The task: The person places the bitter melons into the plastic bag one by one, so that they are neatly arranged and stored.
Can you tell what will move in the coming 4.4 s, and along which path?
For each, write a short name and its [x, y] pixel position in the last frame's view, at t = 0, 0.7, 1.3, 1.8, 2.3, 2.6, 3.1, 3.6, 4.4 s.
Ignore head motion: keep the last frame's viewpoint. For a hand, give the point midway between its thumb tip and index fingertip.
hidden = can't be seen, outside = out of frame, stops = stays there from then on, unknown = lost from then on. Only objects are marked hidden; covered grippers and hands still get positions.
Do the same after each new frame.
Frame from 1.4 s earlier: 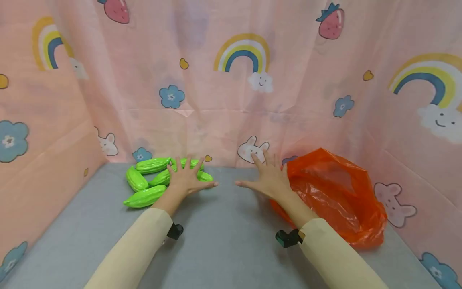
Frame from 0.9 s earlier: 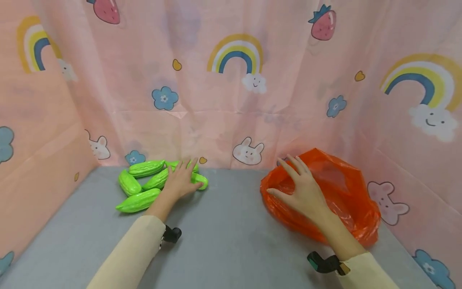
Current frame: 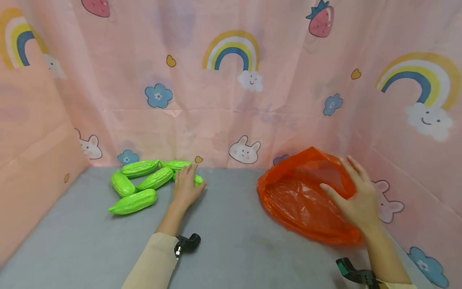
orange plastic bag: [313, 197] [313, 197] [313, 197] [310, 197] [295, 193] [292, 193] [291, 194] [292, 195] [293, 198]
small green bitter melon: [190, 179] [190, 179] [190, 182] [192, 182] [204, 184] [205, 185] [202, 182] [201, 181] [214, 179]
left hand: [209, 172] [210, 177] [206, 176] [205, 175] [219, 179] [216, 177] [213, 179] [208, 174] [223, 171]
right hand: [336, 172] [358, 178] [364, 187] [357, 187] [342, 185] [337, 185] [340, 189] [336, 189] [336, 188]

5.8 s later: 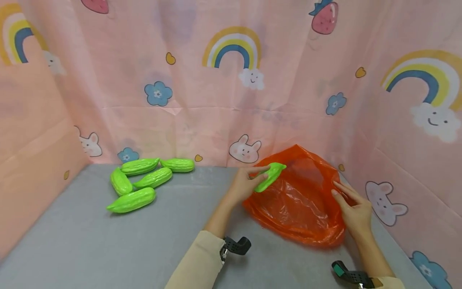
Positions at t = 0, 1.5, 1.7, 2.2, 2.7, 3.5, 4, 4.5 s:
orange plastic bag: [295, 197] [290, 194] [287, 188] [279, 190] stops
small green bitter melon: [269, 177] [264, 188] [261, 183] [262, 185] [261, 189] stops
left hand: [276, 171] [274, 186] [271, 182] [271, 183] [270, 187] [272, 187] [274, 186] [268, 183]
right hand: [340, 186] [341, 189] [338, 180] [328, 182] [331, 183] [329, 185] stops

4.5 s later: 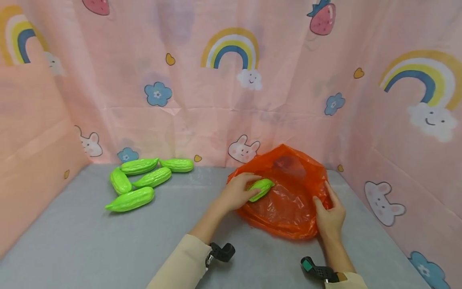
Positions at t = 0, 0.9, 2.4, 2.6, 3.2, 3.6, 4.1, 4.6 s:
green bitter melon: [131, 199] [131, 199] [131, 199] [131, 199] [133, 199] [134, 198] [149, 197] [158, 197]
left hand: [267, 183] [222, 177] [153, 176] [153, 178] [153, 186] [158, 191] [174, 193] [180, 189]

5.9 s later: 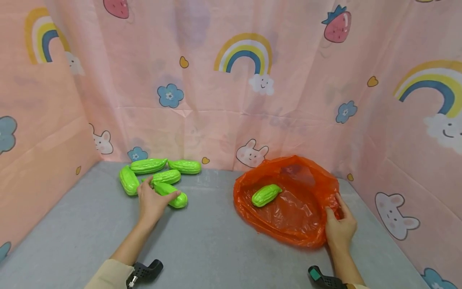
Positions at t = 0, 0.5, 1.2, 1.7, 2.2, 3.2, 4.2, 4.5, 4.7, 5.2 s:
green bitter melon: [170, 194] [173, 193] [175, 190] [198, 187] [220, 183] [258, 180] [282, 195] [282, 201] [280, 203] [279, 205]
left hand: [172, 184] [175, 185] [180, 182] [204, 180] [228, 178] [268, 178] [292, 191] [293, 196] [292, 198] [292, 200]
right hand: [339, 197] [339, 197] [338, 197] [337, 197] [338, 196] [337, 196] [338, 197] [340, 193] [342, 191] [344, 188]

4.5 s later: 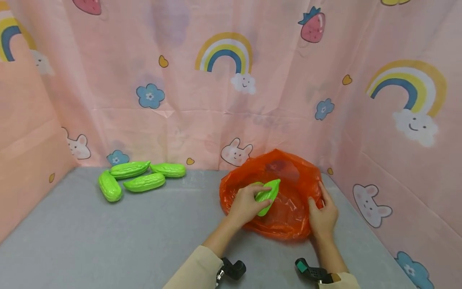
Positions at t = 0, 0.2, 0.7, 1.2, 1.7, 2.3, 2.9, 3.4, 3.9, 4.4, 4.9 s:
left hand: [277, 193] [277, 194] [277, 196] [272, 196] [273, 199] [273, 200] [272, 198] [271, 199] [254, 192] [225, 183] [203, 174]
right hand: [321, 187] [323, 185] [325, 182] stops

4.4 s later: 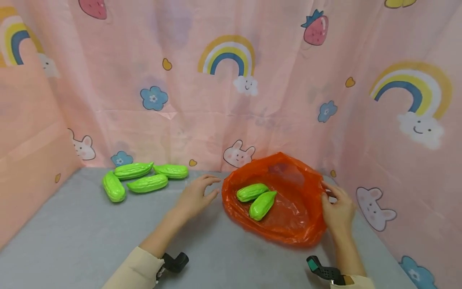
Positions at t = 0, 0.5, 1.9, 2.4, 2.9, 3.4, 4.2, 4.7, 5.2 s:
green bitter melon: [148, 183] [148, 183] [148, 183] [149, 183] [154, 184] [163, 186] [175, 182] [181, 178] [184, 181]
left hand: [227, 185] [205, 176] [163, 173] [162, 176] [166, 175] [173, 177] [180, 171] [187, 171] [193, 173]

